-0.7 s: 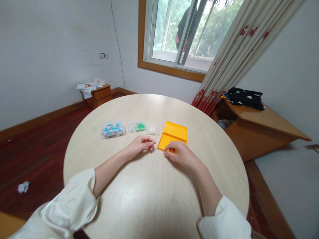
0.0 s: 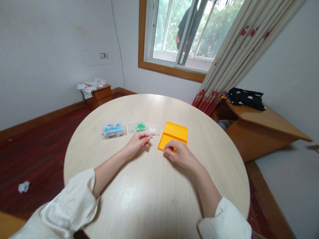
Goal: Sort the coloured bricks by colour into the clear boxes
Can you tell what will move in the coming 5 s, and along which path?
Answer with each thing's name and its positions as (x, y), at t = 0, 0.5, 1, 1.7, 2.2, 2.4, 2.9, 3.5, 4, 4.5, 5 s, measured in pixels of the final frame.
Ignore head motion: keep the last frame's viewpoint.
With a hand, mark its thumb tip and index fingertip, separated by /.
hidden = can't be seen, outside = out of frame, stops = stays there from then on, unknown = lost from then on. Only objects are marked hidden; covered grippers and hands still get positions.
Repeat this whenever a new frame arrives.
yellow plastic box with hinged lid: (173, 135) (173, 140) (174, 140) (173, 143) (171, 144) (167, 144) (171, 141) (181, 137) (187, 141) stops
clear box of green bricks: (137, 127) (137, 127) (137, 127) (137, 127) (137, 127) (137, 127) (137, 127) (139, 132) (150, 143) (179, 135) (187, 137)
left hand: (153, 138)/(152, 139) (155, 148)/(156, 146) (156, 152)/(159, 150) (155, 150)/(156, 150) (151, 152)/(161, 146) (152, 151)/(162, 146) (140, 135)/(143, 126) (140, 137)/(142, 133) (148, 149)/(149, 138) (135, 132)/(133, 116) (112, 138)/(112, 122)
right hand: (166, 151)/(164, 152) (185, 138)/(187, 132) (186, 139)/(191, 132) (185, 141)/(182, 137) (182, 139)/(178, 139) (169, 155)/(167, 139) (172, 150)/(171, 137) (180, 144)/(184, 135) (162, 150)/(162, 133) (177, 139)/(180, 129) (187, 141)/(189, 133)

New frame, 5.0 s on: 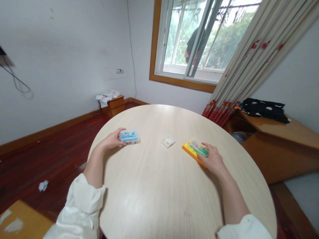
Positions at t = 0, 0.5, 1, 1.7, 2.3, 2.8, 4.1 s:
clear box for blue bricks: (129, 135) (149, 142) (167, 154) (172, 149) (212, 142) (207, 142) (207, 142)
clear box for brown bricks: (130, 141) (148, 149) (164, 162) (170, 157) (208, 147) (204, 146) (204, 146)
small clear box with white label: (168, 141) (168, 141) (168, 141) (168, 141) (168, 141) (168, 141) (200, 137)
left hand: (127, 145)/(127, 130) (143, 151)/(145, 135) (156, 165)/(161, 146) (158, 158)/(158, 138) (158, 153)/(157, 139) (157, 151)/(157, 139) (163, 142)/(160, 143)
right hand: (199, 153)/(201, 144) (192, 152)/(195, 138) (168, 166)/(166, 148) (175, 161)/(172, 143) (205, 150)/(210, 137) (207, 149)/(218, 135) (199, 143)/(199, 135)

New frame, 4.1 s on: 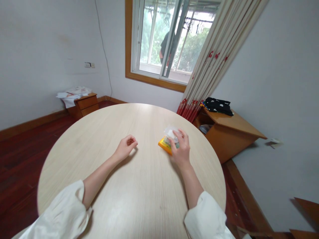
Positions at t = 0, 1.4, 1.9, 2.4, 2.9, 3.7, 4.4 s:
small clear box with white label: (171, 133) (178, 133) (178, 133) (178, 133) (178, 133) (175, 132) (142, 146)
left hand: (139, 142)/(135, 143) (135, 173)/(133, 149) (121, 144)/(124, 145) (121, 143)/(118, 149) (122, 144)/(118, 150) (124, 145)/(120, 151) (142, 150)/(144, 147)
right hand: (171, 139)/(171, 131) (138, 169)/(143, 151) (145, 158)/(144, 150) (202, 142)/(202, 138) (182, 146)/(182, 144) (175, 138)/(180, 128) (147, 152)/(147, 146)

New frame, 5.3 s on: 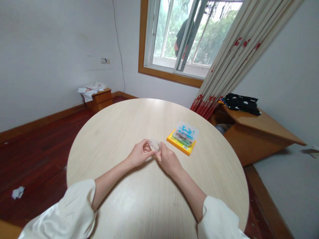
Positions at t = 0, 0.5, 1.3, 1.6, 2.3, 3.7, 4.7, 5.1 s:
small clear box with white label: (154, 146) (157, 147) (158, 151) (157, 152) (155, 146) (151, 141) (153, 140) (141, 133)
left hand: (157, 152)/(154, 147) (153, 154)/(155, 142) (147, 156)/(158, 150) (149, 156)/(158, 152) (144, 151)/(153, 141) (149, 151)/(149, 139) (151, 144)/(150, 135) (138, 135)/(136, 130)
right hand: (160, 152)/(157, 145) (164, 150)/(160, 145) (168, 151)/(162, 144) (168, 152)/(162, 146) (165, 148)/(160, 142) (159, 151)/(156, 146) (162, 149)/(157, 144) (185, 138)/(186, 130)

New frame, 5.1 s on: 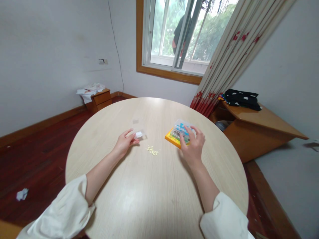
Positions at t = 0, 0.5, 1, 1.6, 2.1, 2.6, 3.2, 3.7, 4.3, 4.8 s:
clear box for blue bricks: (183, 128) (185, 130) (177, 131) (149, 141) (149, 143) (149, 142) (152, 144) (150, 149) (145, 136) (150, 132)
small clear box with white label: (138, 132) (135, 131) (134, 133) (132, 130) stops
left hand: (136, 134)/(133, 129) (131, 133)/(126, 127) (134, 132)/(131, 128) (152, 147)/(148, 137) (153, 149)/(148, 139) (152, 150)/(148, 137) (148, 153)/(151, 131) (142, 157)/(155, 139) (145, 145)/(139, 131) (145, 142)/(140, 128)
right hand: (182, 135)/(183, 127) (184, 135)/(192, 128) (176, 137)/(185, 131) (153, 149)/(155, 142) (153, 150)/(150, 141) (157, 149)/(153, 146) (162, 146)/(158, 145) (164, 144)/(160, 142) (156, 148)/(154, 140) (161, 145)/(158, 145)

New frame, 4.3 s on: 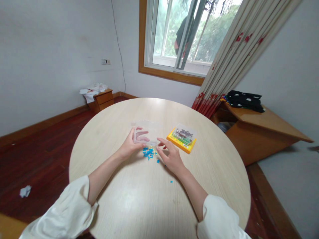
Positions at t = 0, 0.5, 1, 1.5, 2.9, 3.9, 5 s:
clear box for blue bricks: (147, 135) (152, 132) (138, 121) (110, 125) (111, 128) stops
clear box for brown bricks: (184, 133) (184, 133) (184, 133) (183, 134) (163, 138) (155, 141) (154, 146)
left hand: (147, 144)/(142, 131) (147, 142)/(142, 128) (134, 131)/(135, 132) (110, 130)/(109, 132) (154, 142)/(156, 142) (154, 151)/(153, 134) (143, 153)/(154, 138)
right hand: (158, 148)/(156, 140) (163, 145)/(159, 145) (169, 142)/(165, 134) (184, 138)/(190, 130) (166, 141)/(168, 135) (164, 147)/(159, 141) (168, 146)/(163, 139)

